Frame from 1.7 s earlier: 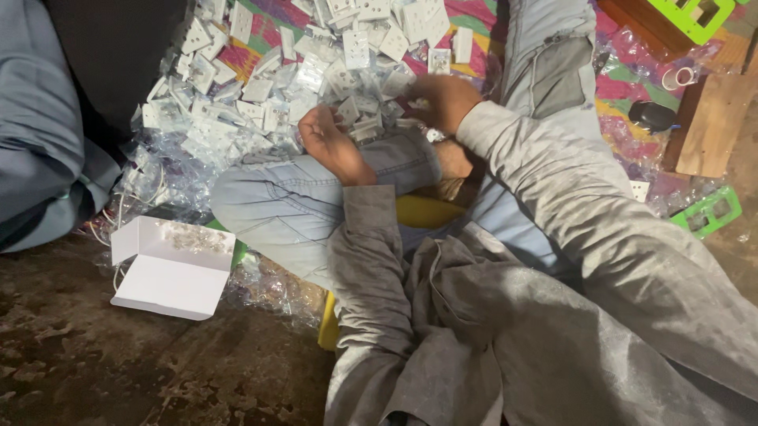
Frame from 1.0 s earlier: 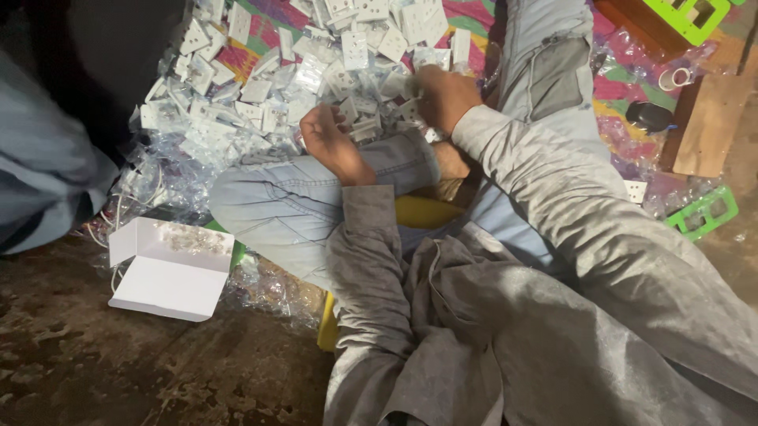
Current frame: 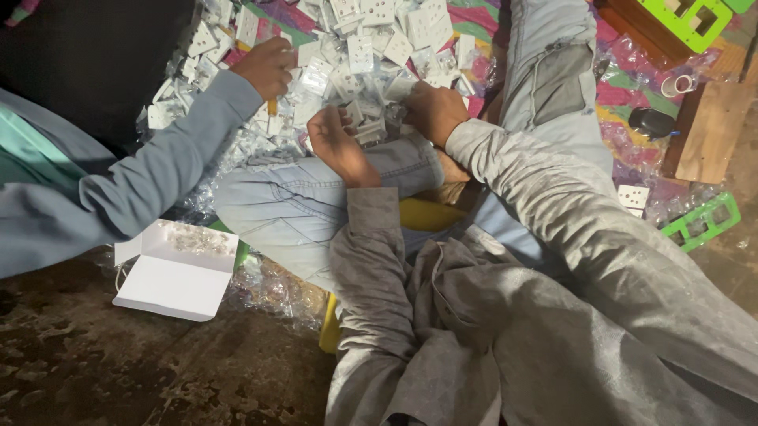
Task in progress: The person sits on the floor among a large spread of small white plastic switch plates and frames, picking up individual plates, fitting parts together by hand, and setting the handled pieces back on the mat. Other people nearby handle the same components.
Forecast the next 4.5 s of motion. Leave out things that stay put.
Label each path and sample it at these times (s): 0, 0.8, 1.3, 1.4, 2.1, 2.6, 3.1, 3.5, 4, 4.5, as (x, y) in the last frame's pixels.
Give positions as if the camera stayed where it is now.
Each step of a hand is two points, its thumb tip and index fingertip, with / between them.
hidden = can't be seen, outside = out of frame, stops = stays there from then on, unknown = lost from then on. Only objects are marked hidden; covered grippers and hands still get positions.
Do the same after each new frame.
yellow-handled screwdriver: hidden (441, 71) (221, 236) (194, 249) (494, 37) (475, 56) (458, 75) (455, 99) (427, 129) (420, 130)
white socket plate: hidden hidden hidden hidden hidden hidden (417, 81) (393, 103) (384, 110) (395, 115)
left hand: (330, 110)/(334, 112) (337, 110)/(344, 109) (355, 91)/(354, 93) (354, 85)/(354, 87) (356, 89)/(360, 91) (356, 96)/(359, 98) (393, 91)/(392, 92) (384, 92)/(388, 86) (361, 99)/(360, 90) (374, 101)/(386, 110)
right hand: (407, 119)/(409, 108) (420, 67)/(425, 63) (202, 247)/(180, 246) (184, 259)/(158, 263) (464, 46)/(469, 38) (448, 100)/(444, 72) (435, 82)/(437, 92) (446, 109)/(431, 100) (426, 135)/(414, 115) (424, 141)/(414, 121)

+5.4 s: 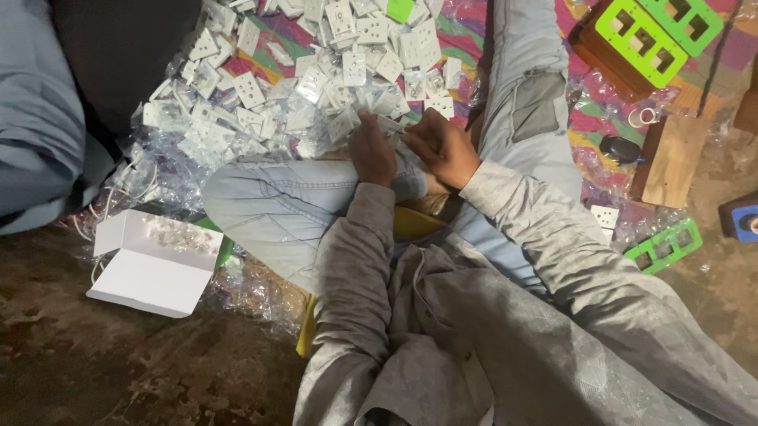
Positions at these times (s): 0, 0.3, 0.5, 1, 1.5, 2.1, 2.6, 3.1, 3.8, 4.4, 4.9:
yellow-handled screwdriver: (426, 143) (430, 145) (430, 147) (422, 142) (403, 141) (395, 142) (417, 134) (440, 126) (449, 112) (433, 108) (450, 108)
white socket plate: (388, 127) (390, 127) (391, 127) (394, 129) (386, 131) (388, 137) (394, 147) (392, 126) (400, 134) (411, 112) (394, 139)
left hand: (374, 116)/(383, 125) (362, 111)/(389, 118) (364, 113)/(386, 114) (367, 117)/(383, 113) (357, 120)/(371, 119) (374, 123)/(389, 125) (391, 133)/(409, 139) (379, 118)/(383, 118) (375, 105)/(407, 126) (390, 113)/(406, 105) (358, 110)/(391, 120)
right hand: (408, 142)/(417, 136) (407, 143)/(415, 137) (408, 145)/(413, 140) (415, 144)/(422, 148) (409, 147)/(405, 135) (404, 149)/(401, 142) (425, 143)/(431, 162) (404, 141)/(421, 120) (425, 115)/(425, 124) (416, 116)/(408, 129) (423, 108)/(420, 115)

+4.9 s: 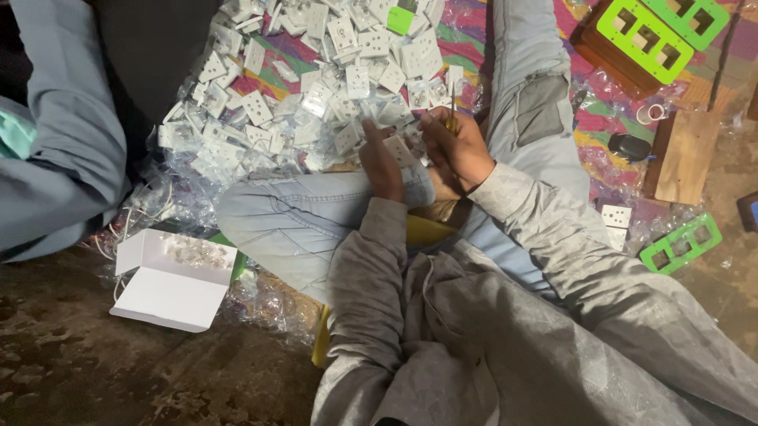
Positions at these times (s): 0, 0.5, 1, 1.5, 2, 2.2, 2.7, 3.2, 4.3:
yellow-handled screwdriver: (452, 120) (444, 131) (429, 120) (442, 119) (454, 119) (457, 120) (468, 115) (469, 120) hidden
white socket plate: (399, 150) (376, 156) (407, 151) (395, 147) (413, 130) (416, 134) (428, 137) (404, 134) hidden
left hand: (363, 124)/(396, 132) (336, 131)/(379, 139) (387, 134)/(405, 135) (404, 153)/(392, 129) (424, 142)/(411, 113) (432, 151)/(417, 116) (442, 154)/(430, 121) (423, 143)/(400, 114) (421, 134)/(400, 113)
right hand: (426, 121)/(424, 128) (418, 147)/(419, 151) (431, 137)/(417, 118) (418, 149)/(417, 138) (428, 129)/(430, 126) (433, 124)/(434, 121) (444, 115)/(446, 115) (427, 125)/(449, 112) (355, 195)/(351, 186)

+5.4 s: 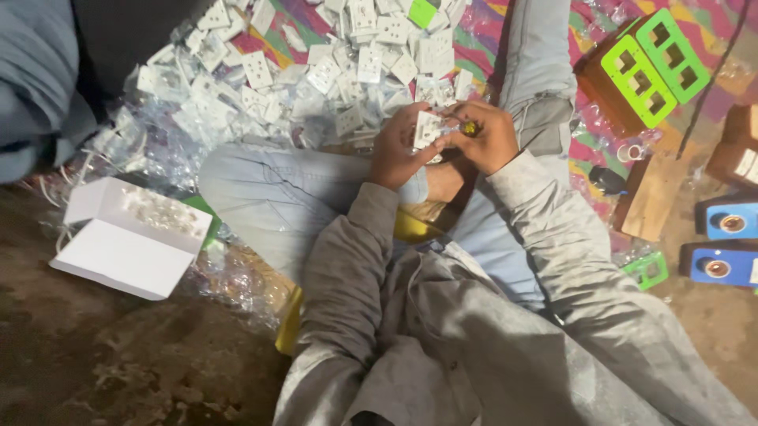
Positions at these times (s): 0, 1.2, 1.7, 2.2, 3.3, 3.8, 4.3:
yellow-handled screwdriver: (467, 127) (500, 104) (492, 105) (468, 121) hidden hidden hidden
white socket plate: (428, 130) (402, 112) (389, 115) hidden hidden hidden hidden
left hand: (439, 147)/(427, 107) (395, 116)/(400, 107) (390, 116)/(391, 116) (410, 124)/(410, 122) (359, 107)/(375, 119) (372, 108)/(374, 109) (404, 102)/(398, 84)
right hand: (440, 141)/(451, 123) (476, 92)/(481, 96) (469, 95)/(470, 91) (440, 124)/(441, 100) (483, 28)/(479, 38) (454, 89)/(456, 65) (416, 137)/(437, 115)

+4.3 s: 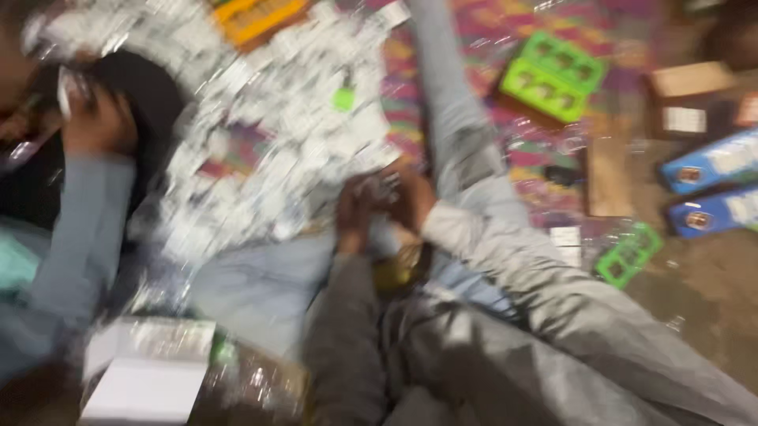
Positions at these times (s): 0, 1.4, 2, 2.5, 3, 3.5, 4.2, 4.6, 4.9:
yellow-handled screwdriver: hidden (387, 215) (388, 220) (358, 202) (395, 207) hidden hidden hidden (386, 177)
white socket plate: (381, 189) (351, 204) (359, 204) (349, 197) (370, 197) (369, 209) (371, 202) (368, 203) (373, 198)
left hand: (353, 175)/(343, 162) (329, 195)/(339, 192) (343, 199)/(342, 192) (320, 191)/(351, 191) (338, 187)/(352, 183) (340, 186)/(368, 199) (351, 186)/(370, 204) (348, 186)/(365, 210) (354, 184)/(367, 199)
right hand: (372, 200)/(385, 176) (379, 218)/(365, 207) (377, 220)/(373, 210) (364, 216)/(376, 209) (377, 218)/(388, 215) (386, 189)/(388, 190) (383, 207)/(374, 201) (386, 201)/(378, 196) (381, 194)/(383, 193)

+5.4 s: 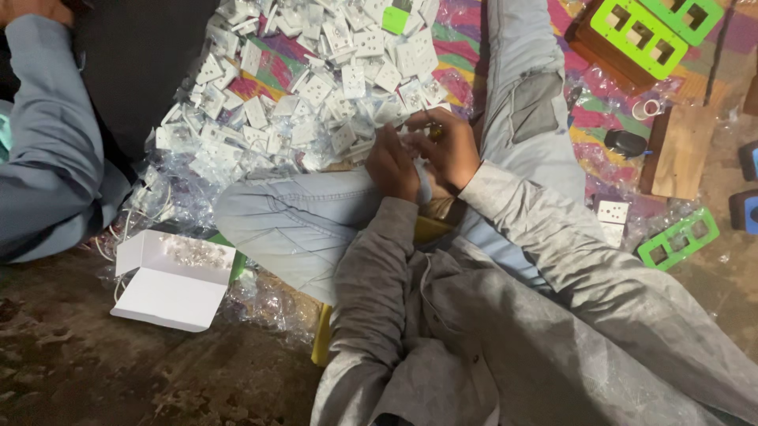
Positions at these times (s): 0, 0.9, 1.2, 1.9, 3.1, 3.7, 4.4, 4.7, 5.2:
yellow-handled screwdriver: (434, 128) (442, 124) (453, 156) (442, 126) (423, 126) (421, 133) hidden hidden hidden
white socket plate: (407, 140) (413, 135) (413, 139) (402, 131) (378, 152) (371, 156) (379, 151) (387, 149) (347, 149)
left hand: (390, 129)/(398, 131) (395, 125)/(403, 130) (390, 122)/(403, 134) (399, 121)/(405, 120) (354, 124)/(371, 132) (327, 127)/(354, 143) (336, 123)/(366, 135) (352, 126)/(379, 140) (299, 135)/(330, 136)
right hand: (412, 133)/(411, 125) (424, 129)/(421, 131) (428, 132)/(424, 135) (421, 130)/(419, 129) (413, 151)/(413, 151) (418, 161)/(418, 159) (405, 149)/(400, 130) (406, 154)/(407, 141) (406, 190)/(403, 183)

